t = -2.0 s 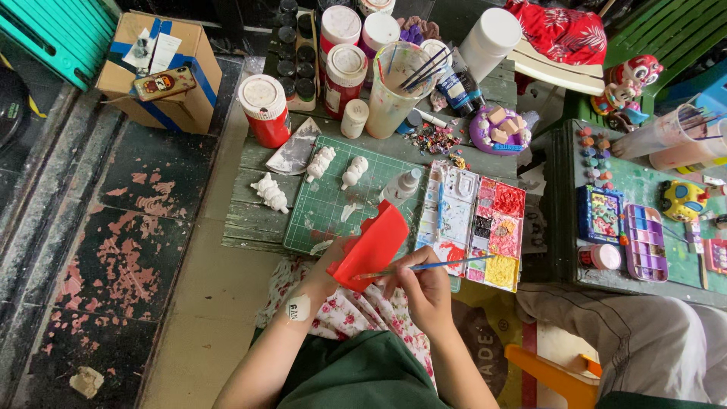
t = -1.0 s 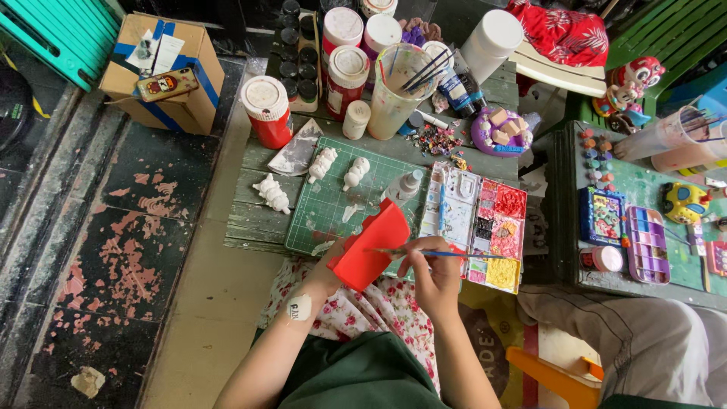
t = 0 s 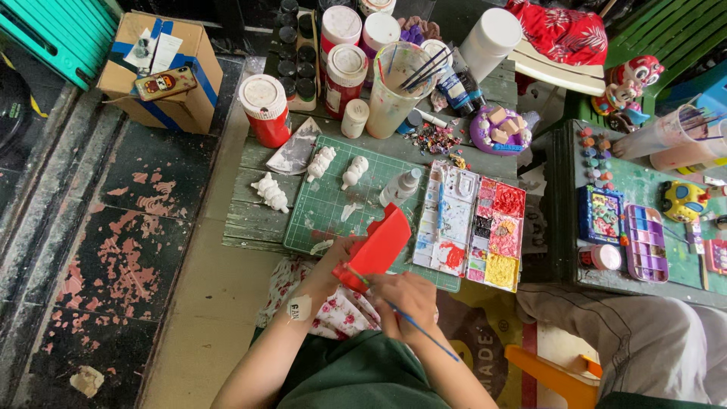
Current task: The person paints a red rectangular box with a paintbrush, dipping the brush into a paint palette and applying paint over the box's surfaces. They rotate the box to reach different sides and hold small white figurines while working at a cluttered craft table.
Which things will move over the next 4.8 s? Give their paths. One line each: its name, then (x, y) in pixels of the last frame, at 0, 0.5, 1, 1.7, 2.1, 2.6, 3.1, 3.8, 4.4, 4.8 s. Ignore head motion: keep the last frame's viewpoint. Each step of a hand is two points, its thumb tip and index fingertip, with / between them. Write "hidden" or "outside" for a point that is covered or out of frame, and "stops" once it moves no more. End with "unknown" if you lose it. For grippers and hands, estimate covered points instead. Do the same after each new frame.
red rectangular box: (375, 249) (375, 249) (374, 247) (340, 251) (344, 257) (344, 254) (341, 253) (323, 248) stops
blue-handled paintbrush: (403, 315) (406, 321) (421, 308) (456, 271) (466, 274) (429, 319) (454, 296) (497, 273) (467, 291) (458, 299)
left hand: (373, 269)/(381, 252) (375, 263)/(380, 252) (374, 260)/(378, 253) (370, 270)/(373, 246) (346, 245)/(365, 239) (321, 239)/(357, 238) (315, 235)/(352, 234) (330, 244)/(341, 250) (324, 239)/(330, 249) (328, 244)/(335, 251)
right hand: (380, 290)/(380, 289) (386, 300)/(387, 299) (396, 290)/(393, 291) (443, 266)/(442, 264) (435, 262)/(435, 261) (412, 290)/(417, 290) (432, 279)/(432, 273) (477, 262)/(478, 262) (453, 280)/(452, 275) (451, 285)/(454, 281)

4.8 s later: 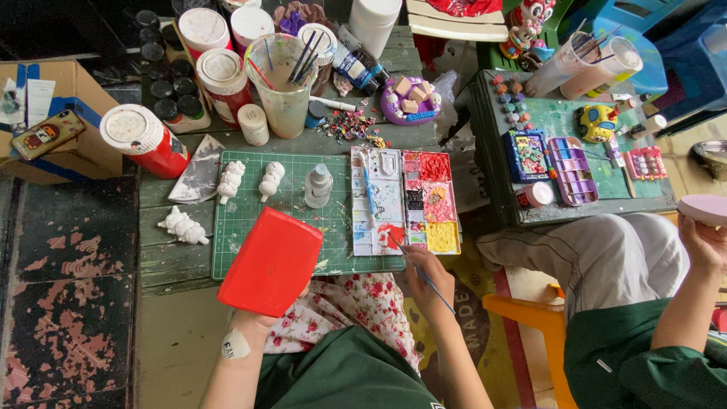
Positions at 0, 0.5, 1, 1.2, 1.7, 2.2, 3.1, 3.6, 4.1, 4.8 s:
red rectangular box: (270, 262) (265, 263) (271, 253) (278, 252) (287, 255) (290, 254) (298, 255) (296, 256) (297, 254) (297, 250)
blue-handled paintbrush: (420, 274) (436, 264) (450, 248) (405, 254) (394, 248) (394, 263) (373, 288) (371, 289) (382, 267) (349, 307)
left hand: (279, 259)/(289, 263) (275, 262)/(286, 263) (290, 256)/(296, 261) (288, 252)/(301, 249) (285, 249)/(298, 240) (299, 255)/(308, 241) (317, 256)/(327, 243) (296, 248)/(310, 236) (321, 263)/(324, 247) (321, 263)/(321, 244)
right hand: (410, 263)/(412, 258) (430, 254)/(422, 249) (437, 245)/(436, 244) (390, 254)/(392, 250) (371, 246)/(370, 241) (365, 259)/(364, 255) (348, 272)/(348, 271) (347, 277)/(346, 277) (359, 268)/(354, 269) (332, 297)/(332, 294)

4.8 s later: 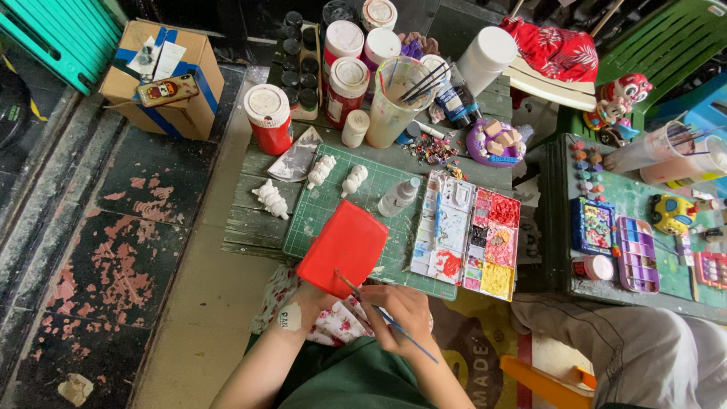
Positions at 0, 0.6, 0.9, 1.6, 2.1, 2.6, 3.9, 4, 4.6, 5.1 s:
red rectangular box: (342, 249) (341, 237) (325, 236) (313, 236) (313, 238) (313, 245) (342, 262) stops
blue-handled paintbrush: (385, 316) (430, 293) (410, 294) (404, 278) (404, 272) (397, 285) (431, 256) (414, 251) (392, 291) (408, 279)
left hand: (360, 268)/(365, 250) (366, 250)/(368, 250) (345, 238)/(358, 240) (330, 243)/(345, 246) (331, 244)/(341, 250) (335, 251)/(339, 256) (362, 266)/(374, 255) (354, 253)/(371, 253) (360, 259)/(371, 250) (360, 262)/(373, 255)
right hand: (371, 301)/(373, 299) (410, 287)/(409, 287) (384, 291)/(382, 288) (387, 271)/(387, 266) (382, 263)/(381, 259) (380, 267)/(378, 260) (408, 250)/(409, 251) (391, 246)/(392, 249) (374, 270)/(376, 267) (382, 262)/(382, 259)

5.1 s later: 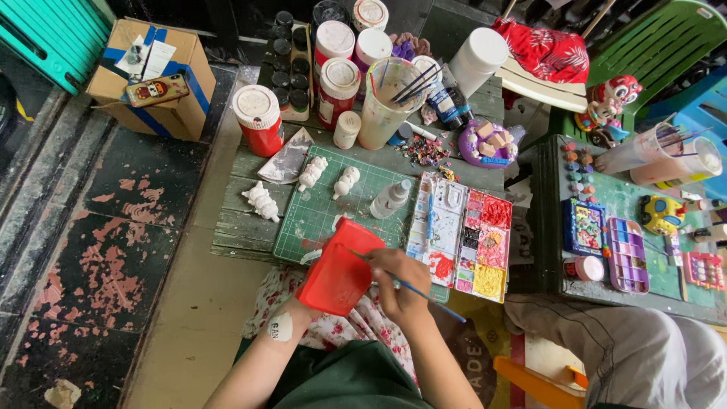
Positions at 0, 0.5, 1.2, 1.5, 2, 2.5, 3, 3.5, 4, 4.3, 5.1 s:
red rectangular box: (340, 267) (344, 271) (347, 261) (348, 255) (353, 268) (348, 263) (319, 248) (318, 248) (333, 248) (346, 253) (347, 254)
blue-handled paintbrush: (401, 282) (450, 288) (454, 305) (442, 285) (422, 249) (476, 257) (510, 251) (477, 288) (444, 271) (399, 257) (396, 260)
left hand: (354, 264)/(367, 257) (346, 263)/(360, 259) (332, 240)/(327, 237) (346, 257)/(354, 254) (353, 264)/(361, 267) (332, 245)/(347, 246) (324, 231)/(336, 227) (326, 239)/(336, 233) (336, 251)/(346, 240) (351, 257)/(364, 253) (352, 256)/(366, 260)
right hand: (375, 265)/(375, 262) (425, 271)/(420, 271) (437, 294)/(435, 291) (421, 279)/(421, 279) (403, 251)/(404, 254) (461, 246)/(457, 248) (496, 244)/(490, 247) (469, 278)/(462, 277) (432, 271)/(432, 267) (387, 254)/(387, 254) (376, 262)/(376, 262)

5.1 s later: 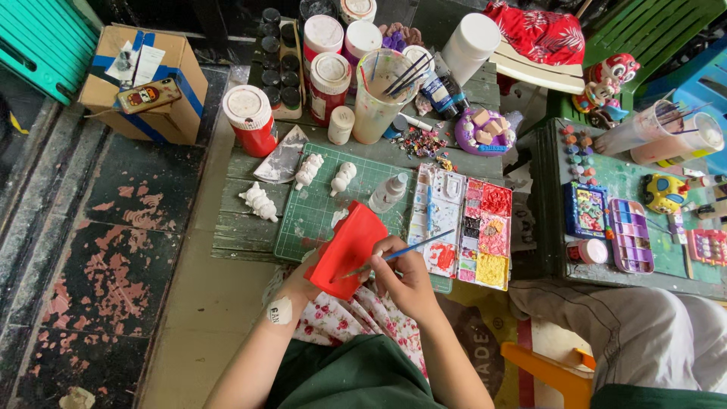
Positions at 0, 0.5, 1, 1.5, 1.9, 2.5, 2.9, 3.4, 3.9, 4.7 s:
red rectangular box: (349, 250) (343, 247) (343, 244) (343, 245) (346, 249) (347, 250) (340, 250) (335, 249) (315, 247) (312, 241)
blue-handled paintbrush: (398, 253) (398, 256) (397, 251) (427, 225) (376, 305) (392, 300) (419, 261) (428, 262) (505, 275) (529, 226)
left hand: (354, 252)/(368, 255) (354, 255)/(369, 251) (349, 245)/(366, 238) (345, 238)/(366, 233) (347, 242)/(368, 237) (349, 246)/(367, 238) (350, 253)/(366, 242) (349, 252)/(362, 242) (324, 249)/(338, 241) (318, 234)/(334, 217)
right hand: (378, 256)/(378, 257) (385, 254)/(385, 254) (381, 251)/(381, 249) (407, 225)/(406, 223) (364, 286)/(359, 284) (380, 284)/(372, 282) (406, 254)/(392, 254) (417, 253)/(403, 252) (506, 263)/(496, 262) (522, 217)/(517, 218)

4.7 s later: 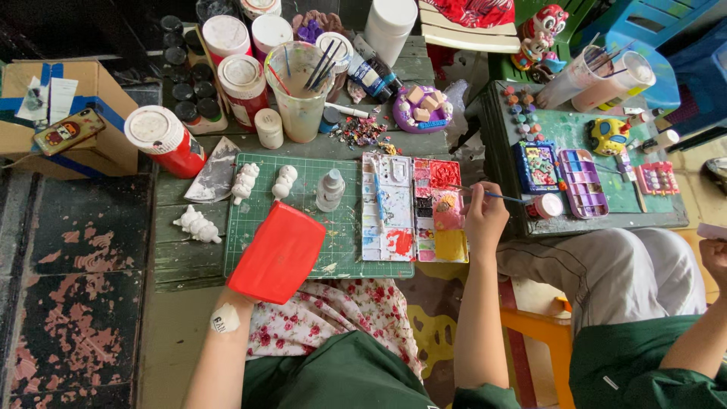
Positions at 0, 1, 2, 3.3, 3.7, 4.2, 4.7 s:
red rectangular box: (276, 252) (299, 252) (303, 253) stops
blue-handled paintbrush: (488, 193) (358, 237) (365, 217) (365, 219) (362, 226) (361, 227) (363, 215)
left hand: (280, 243)/(295, 222) (308, 253)/(322, 236) (307, 252)/(322, 237) (305, 247)/(324, 238) (310, 253)/(323, 235) stops
right hand: (479, 185)/(476, 188) (341, 243)/(341, 243) (350, 221)/(349, 225) (350, 224)/(350, 228) (350, 226)/(350, 230) (350, 227)/(349, 232) (352, 218)/(350, 222)

